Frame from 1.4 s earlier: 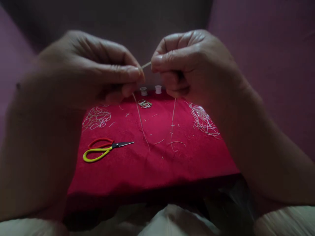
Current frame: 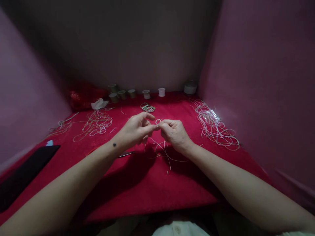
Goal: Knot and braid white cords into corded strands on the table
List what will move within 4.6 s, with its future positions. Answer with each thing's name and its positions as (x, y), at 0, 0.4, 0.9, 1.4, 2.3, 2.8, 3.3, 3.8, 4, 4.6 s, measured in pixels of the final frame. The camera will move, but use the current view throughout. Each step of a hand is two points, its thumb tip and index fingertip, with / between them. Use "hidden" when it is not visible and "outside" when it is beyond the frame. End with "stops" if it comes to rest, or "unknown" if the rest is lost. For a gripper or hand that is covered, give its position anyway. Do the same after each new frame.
left hand: (160, 126)/(157, 123) (161, 126)/(159, 126) (159, 122)/(157, 126) (155, 121)/(153, 125) (157, 129)/(158, 128) (156, 128)/(158, 127) (155, 130)/(156, 130) stops
right hand: (159, 123)/(162, 133) (158, 121)/(161, 131) (157, 123)/(156, 131) (156, 127)/(160, 129) (160, 125)/(162, 128) (159, 125)/(161, 132) (160, 128)/(161, 134) (160, 128)/(161, 125) (159, 129)/(160, 127) (160, 130)/(162, 131)

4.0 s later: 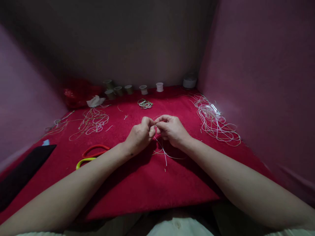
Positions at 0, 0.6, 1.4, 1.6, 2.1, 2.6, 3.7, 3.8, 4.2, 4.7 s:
white cord: (155, 125) (155, 126) (157, 126) (157, 126) (146, 136) (138, 136) (140, 137) stops
left hand: (152, 127)/(152, 126) (153, 128)/(154, 126) (158, 124)/(157, 129) (159, 126)/(157, 129) (148, 135)/(147, 139) (137, 137)/(136, 135) (140, 137)/(140, 131) (140, 136)/(140, 131) (140, 137)/(141, 133) (139, 139)/(140, 143)
right hand: (156, 126)/(156, 123) (157, 127)/(158, 128) (157, 123)/(157, 121) (157, 124)/(158, 122) (146, 134)/(148, 137) (141, 133)/(142, 135) (141, 132)/(142, 134) (141, 132)/(144, 133) (145, 138)/(145, 142) (148, 137)/(146, 141)

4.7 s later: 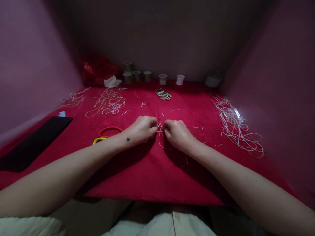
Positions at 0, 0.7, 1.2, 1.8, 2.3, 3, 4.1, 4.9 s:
white cord: (160, 127) (159, 127) (158, 125) (157, 126) (158, 126) (157, 127) (165, 136) (163, 141)
red and yellow handled scissors: (108, 134) (108, 134) (108, 134) (108, 134) (121, 140) (149, 112) stops
left hand: (158, 129)/(158, 132) (156, 127)/(157, 128) (146, 132)/(144, 136) (131, 75)/(129, 76) (111, 142)/(108, 142) (141, 114)/(139, 115) (170, 160)/(177, 158) (102, 101)/(103, 102)
right hand: (166, 129)/(163, 132) (167, 129)/(165, 131) (168, 130)/(166, 131) (167, 133)/(166, 133) (167, 133)/(167, 134) (169, 135)/(167, 135) (190, 147)/(190, 153) (172, 131)/(171, 134)

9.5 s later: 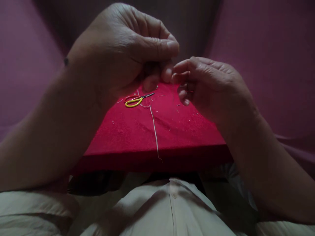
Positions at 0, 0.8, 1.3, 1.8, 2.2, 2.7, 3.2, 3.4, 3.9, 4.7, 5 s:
pale green cord: (175, 64) (196, 35) (209, 50) (191, 84) (182, 89) (168, 97) (163, 88) (161, 91) (160, 107) (158, 114) (159, 112)
left hand: (179, 54)/(177, 64) (194, 29)/(192, 38) unknown
right hand: (188, 59)/(179, 74) (204, 45)/(200, 51) (211, 53)/(203, 59) (208, 101)/(207, 104) (200, 107)/(200, 110) (179, 121)/(179, 125) (159, 95)/(161, 87) (157, 96)/(155, 100) (162, 116)/(163, 119) (161, 123)/(164, 127) (163, 121)/(162, 122)

